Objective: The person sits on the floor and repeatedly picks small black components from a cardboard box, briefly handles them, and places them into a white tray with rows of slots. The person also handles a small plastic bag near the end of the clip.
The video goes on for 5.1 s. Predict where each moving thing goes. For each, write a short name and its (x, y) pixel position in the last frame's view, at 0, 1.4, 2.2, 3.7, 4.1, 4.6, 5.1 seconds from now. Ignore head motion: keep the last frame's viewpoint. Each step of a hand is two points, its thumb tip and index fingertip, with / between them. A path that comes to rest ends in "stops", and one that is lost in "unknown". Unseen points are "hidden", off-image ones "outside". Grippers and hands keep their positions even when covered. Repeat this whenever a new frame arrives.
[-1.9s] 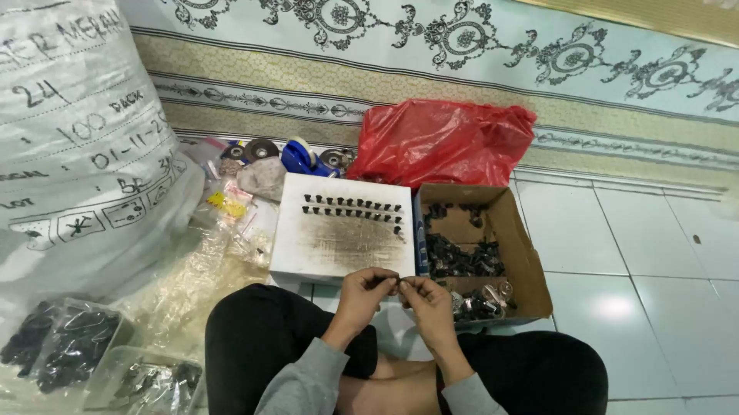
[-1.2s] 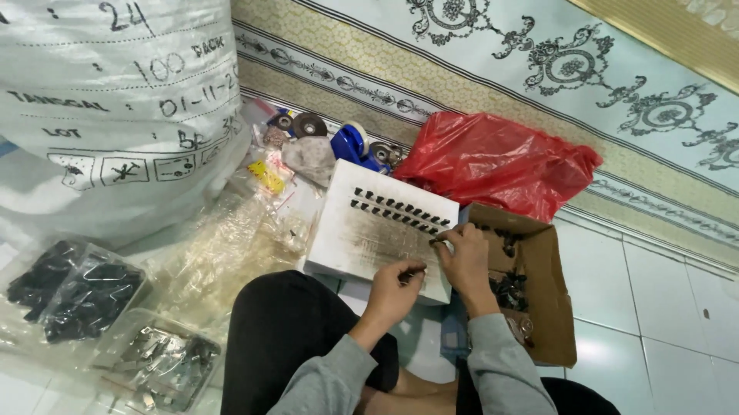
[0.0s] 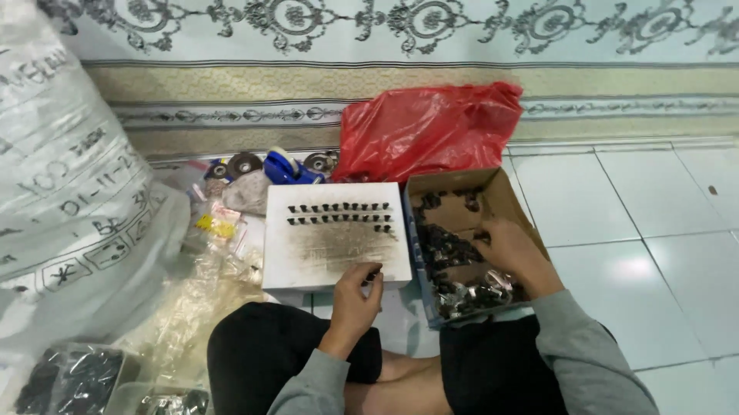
small black component: hidden hidden hidden (454, 257) (416, 283) (413, 282) (393, 250)
thin metal tool: (372, 277) hidden hidden (405, 306) hidden hidden hidden
left hand: (379, 272)/(381, 264) (432, 233)/(430, 232) (466, 237)/(465, 234) (414, 277)/(416, 271) (409, 288)/(412, 283) (410, 289)/(413, 285) (396, 282)/(390, 265)
right hand: (473, 245)/(476, 238) (472, 243)/(472, 241) (473, 230)/(468, 235) (458, 256)/(461, 269) (423, 285)/(419, 285) (417, 285)/(415, 289) (395, 251)/(394, 247)

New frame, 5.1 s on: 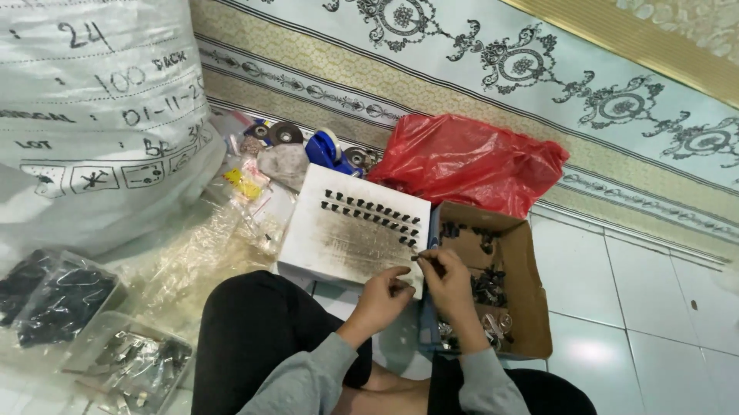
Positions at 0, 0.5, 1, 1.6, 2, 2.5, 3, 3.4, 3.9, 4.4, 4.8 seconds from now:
small black component: (416, 257) (393, 239) (395, 239) (388, 244) stops
left hand: (412, 288)/(408, 270) (412, 302)/(413, 294) (414, 301)/(414, 293) (415, 300)/(414, 293) (426, 298)/(427, 288) (481, 288)/(481, 279) (457, 275)/(455, 275) (465, 297)/(454, 295) (484, 289)/(463, 292) (464, 295)/(458, 294) (492, 301)/(486, 302)
right hand: (420, 258)/(420, 255) (394, 239)/(395, 235) (397, 239)/(399, 234) (409, 242)/(411, 232) (494, 301)/(499, 294) (470, 312)/(469, 312) (476, 302)/(471, 308) (494, 302)/(485, 306) (469, 290)/(460, 297) (476, 299)/(470, 301) (496, 289)/(497, 304)

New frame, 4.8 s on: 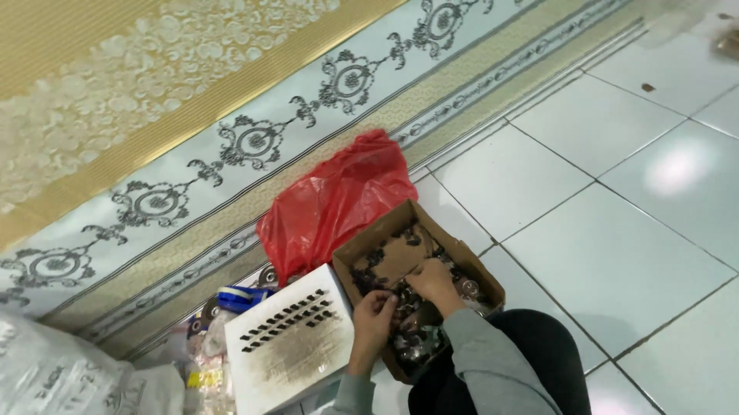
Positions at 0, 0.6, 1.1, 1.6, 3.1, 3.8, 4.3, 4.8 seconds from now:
small black component: hidden (347, 353) (333, 363) (330, 368) (288, 343) (297, 336) stops
left hand: (394, 296)/(395, 299) (315, 371)/(324, 365) (321, 369)/(329, 365) (320, 373)/(328, 369) (297, 382)/(295, 361) (300, 374)/(299, 354) (307, 378)/(310, 361) (335, 379)/(333, 397)
right hand: (407, 274)/(417, 286) (345, 354)/(348, 352) (341, 362)/(341, 361) (336, 367)/(337, 365) (290, 340)/(290, 336) (302, 335)/(300, 332) (317, 315)/(318, 312) (430, 337)/(443, 325)

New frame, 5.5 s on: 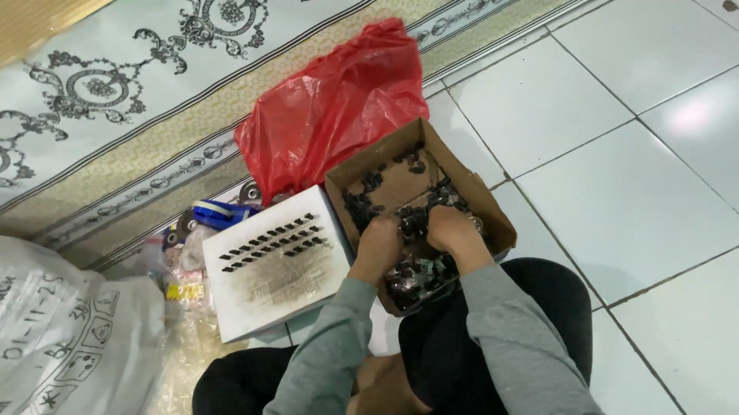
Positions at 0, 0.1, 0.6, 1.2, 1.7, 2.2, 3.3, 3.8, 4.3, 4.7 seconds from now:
small black component: hidden hidden hidden hidden hidden hidden hidden hidden (423, 218) (366, 283)
thin metal tool: hidden hidden hidden hidden hidden hidden hidden hidden (349, 328) (327, 332)
left hand: (395, 231)/(394, 236) (402, 222)/(404, 223) (411, 222)/(410, 219) (420, 214)/(417, 209) (407, 222)/(411, 218) (402, 236)/(398, 229) (416, 216)/(419, 216) (421, 229)/(420, 231) (357, 290)/(362, 281) (322, 316)/(325, 307)
right hand: (437, 234)/(437, 227) (439, 227)/(437, 219) (443, 216)/(440, 220) (442, 215)/(436, 216) (439, 207)/(439, 207) (442, 201)/(442, 210) (431, 211)/(428, 219) (436, 225)/(434, 229) (422, 219)/(420, 219) (366, 285)/(370, 277)

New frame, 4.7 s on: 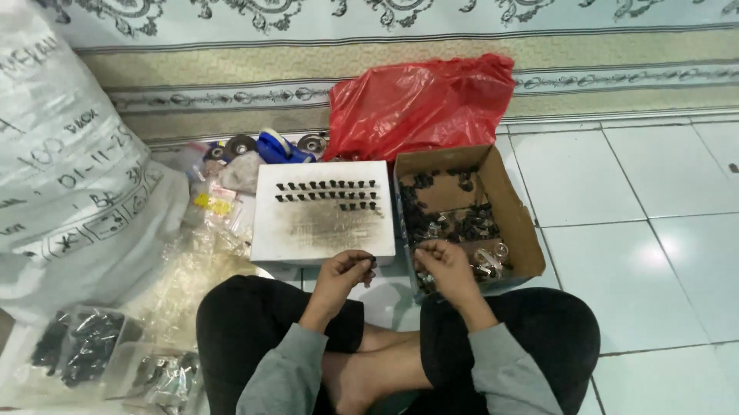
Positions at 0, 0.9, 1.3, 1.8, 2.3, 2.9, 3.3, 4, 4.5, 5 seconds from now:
small black component: (415, 250) (380, 264) (380, 263) (381, 263) (386, 261) (386, 246) (337, 213) stops
left hand: (370, 261)/(374, 255) (375, 268)/(379, 262) (377, 268)/(380, 261) (379, 265)/(382, 264) (380, 261)/(383, 261) (366, 249)/(375, 236) (350, 244)/(353, 234) (363, 253)/(369, 243) (367, 252)/(370, 246) (377, 263)/(372, 273)
right hand: (417, 250)/(417, 248) (382, 267)/(379, 267) (383, 267)/(381, 267) (384, 265)/(380, 272) (389, 263)/(386, 268) (392, 250)/(392, 246) (345, 210)/(343, 205) (342, 209)/(343, 203) (346, 203)/(347, 195) (460, 234)/(469, 231)

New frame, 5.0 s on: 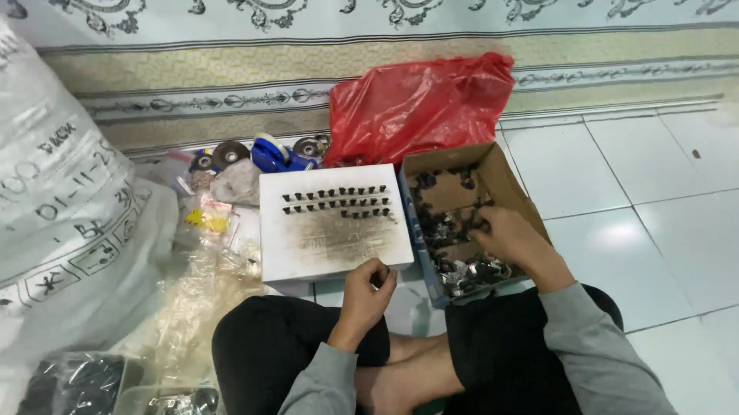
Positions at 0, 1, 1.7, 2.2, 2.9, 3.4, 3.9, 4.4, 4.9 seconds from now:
small black component: hidden hidden hidden hidden hidden hidden hidden (470, 239) (384, 296)
left hand: (393, 272)/(388, 283) (433, 214)/(434, 216) (435, 212)/(437, 211) (463, 224)/(461, 218) (479, 228)/(478, 223) (453, 234)/(449, 232) (481, 241)/(483, 238) (366, 289)/(371, 281) (374, 299)/(377, 290)
right hand: (474, 236)/(480, 232) (502, 228)/(497, 225) (507, 220)/(501, 218) (491, 230)/(487, 229) (491, 225)/(487, 234) (482, 229)/(476, 236) (495, 241)/(488, 249) (467, 240)/(463, 249) (391, 296)/(387, 299)

